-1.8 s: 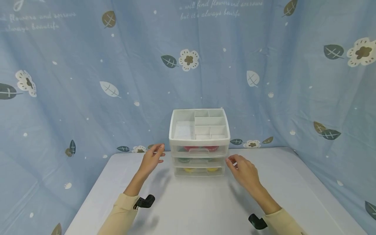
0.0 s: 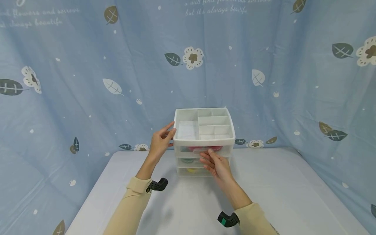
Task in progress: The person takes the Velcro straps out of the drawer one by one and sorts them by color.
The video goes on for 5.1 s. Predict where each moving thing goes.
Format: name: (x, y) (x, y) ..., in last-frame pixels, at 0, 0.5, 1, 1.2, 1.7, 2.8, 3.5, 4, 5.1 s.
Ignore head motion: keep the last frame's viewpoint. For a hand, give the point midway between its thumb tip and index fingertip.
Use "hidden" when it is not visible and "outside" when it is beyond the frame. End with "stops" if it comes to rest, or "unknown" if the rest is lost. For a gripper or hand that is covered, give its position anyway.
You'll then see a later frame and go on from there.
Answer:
clear plastic top drawer: (203, 151) (203, 151) (204, 154) (205, 157) (205, 160) stops
right hand: (206, 152) (206, 153) (207, 160) (207, 164) (209, 170) (208, 158) stops

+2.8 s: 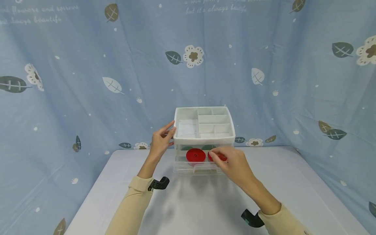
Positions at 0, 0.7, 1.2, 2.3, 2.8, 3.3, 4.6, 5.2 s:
red Velcro strap roll: (217, 156) (216, 155) (216, 155) (216, 155) (221, 152) (237, 148) (249, 160) (246, 160)
right hand: (208, 157) (208, 157) (209, 158) (208, 158) (212, 152) (229, 148) (245, 161) (243, 161)

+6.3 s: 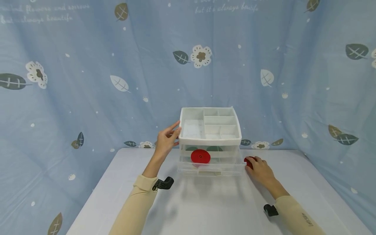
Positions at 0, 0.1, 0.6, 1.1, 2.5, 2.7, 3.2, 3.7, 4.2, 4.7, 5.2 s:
red Velcro strap roll: (200, 157) (200, 157) (200, 157) (200, 157) (200, 156) (200, 156) (202, 156) (203, 156) (205, 156) (212, 153) (233, 150)
right hand: (247, 164) (248, 165) (244, 161) (235, 148) (193, 159) (194, 159) (193, 158) (195, 158) (198, 157) (204, 155) (227, 151)

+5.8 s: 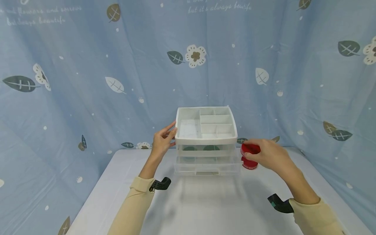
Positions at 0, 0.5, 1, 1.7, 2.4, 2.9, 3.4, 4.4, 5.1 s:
red Velcro strap roll: (250, 151) (261, 154) (266, 159) (265, 162) (265, 162) (265, 162) (264, 162) hidden (265, 163)
right hand: (245, 152) (258, 155) (264, 161) (264, 163) (263, 164) (263, 165) (260, 161) (237, 156) (205, 180)

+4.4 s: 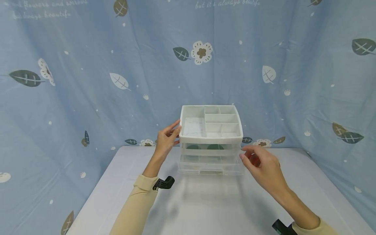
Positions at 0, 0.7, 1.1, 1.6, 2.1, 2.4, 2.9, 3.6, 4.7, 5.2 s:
clear plastic top drawer: (211, 159) (211, 159) (211, 159) (212, 160) (212, 160) (212, 159) (212, 159) (211, 154) (210, 149) (210, 149)
right hand: (242, 156) (209, 179) (207, 176) (208, 173) (210, 170) (210, 169) (209, 168) (208, 159) (207, 149) (207, 154)

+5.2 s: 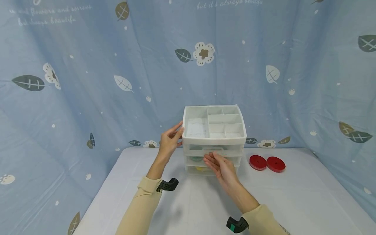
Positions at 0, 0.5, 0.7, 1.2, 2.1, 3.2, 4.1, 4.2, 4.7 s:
clear plastic middle drawer: (213, 161) (213, 161) (213, 161) (213, 161) (213, 164) (215, 173) (214, 169) stops
right hand: (210, 155) (210, 163) (211, 163) (211, 161) (211, 169) (215, 185) (210, 181) (211, 176) (211, 161)

